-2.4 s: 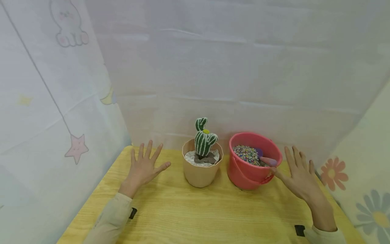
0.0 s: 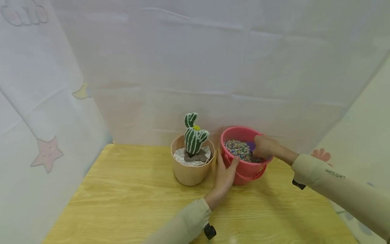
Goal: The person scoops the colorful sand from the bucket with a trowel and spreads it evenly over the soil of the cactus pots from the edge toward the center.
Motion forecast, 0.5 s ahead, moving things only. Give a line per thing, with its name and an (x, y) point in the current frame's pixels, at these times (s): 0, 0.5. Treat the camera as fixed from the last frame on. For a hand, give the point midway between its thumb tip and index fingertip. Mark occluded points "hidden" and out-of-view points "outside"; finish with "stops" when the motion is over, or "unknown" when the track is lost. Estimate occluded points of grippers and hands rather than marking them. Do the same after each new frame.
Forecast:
purple trowel with pink handle: (252, 146) (262, 143)
right hand: (254, 154) (264, 149)

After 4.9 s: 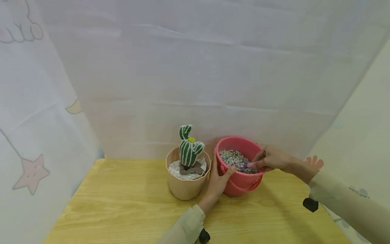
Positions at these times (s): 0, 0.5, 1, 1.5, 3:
purple trowel with pink handle: (246, 165) (246, 161) (250, 162) (251, 160) (232, 165)
left hand: (219, 158) (219, 158) (219, 159) (224, 169) (167, 162)
right hand: (246, 167) (248, 163) (251, 164) (255, 161) (238, 167)

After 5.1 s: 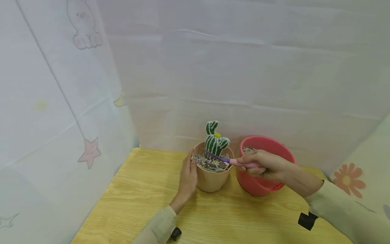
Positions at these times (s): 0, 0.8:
purple trowel with pink handle: (227, 161) (268, 159)
left hand: (189, 154) (209, 161)
right hand: (232, 164) (270, 164)

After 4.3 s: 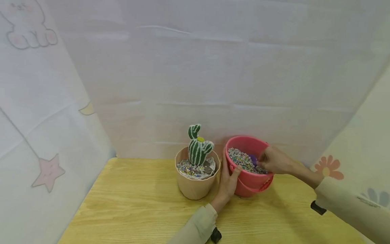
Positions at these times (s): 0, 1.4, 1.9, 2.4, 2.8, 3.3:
left hand: (226, 157) (226, 159) (225, 162) (227, 165) (223, 172) (204, 168)
right hand: (254, 167) (258, 161) (258, 161) (260, 160) (259, 159) (254, 159)

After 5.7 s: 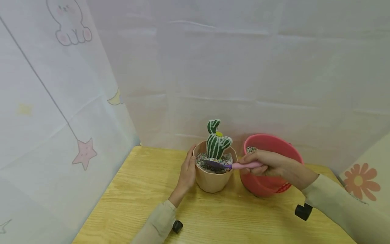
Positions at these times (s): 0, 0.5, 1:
purple trowel with pink handle: (227, 167) (235, 164) (255, 159)
right hand: (234, 165) (244, 164) (259, 163)

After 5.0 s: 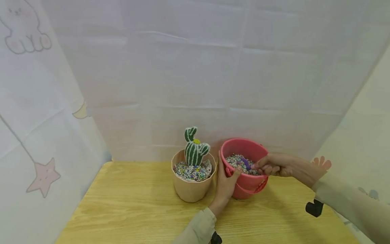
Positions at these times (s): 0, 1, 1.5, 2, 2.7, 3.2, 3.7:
purple trowel with pink handle: hidden (251, 163) (252, 161) (251, 160) (238, 166) (230, 165) (225, 165)

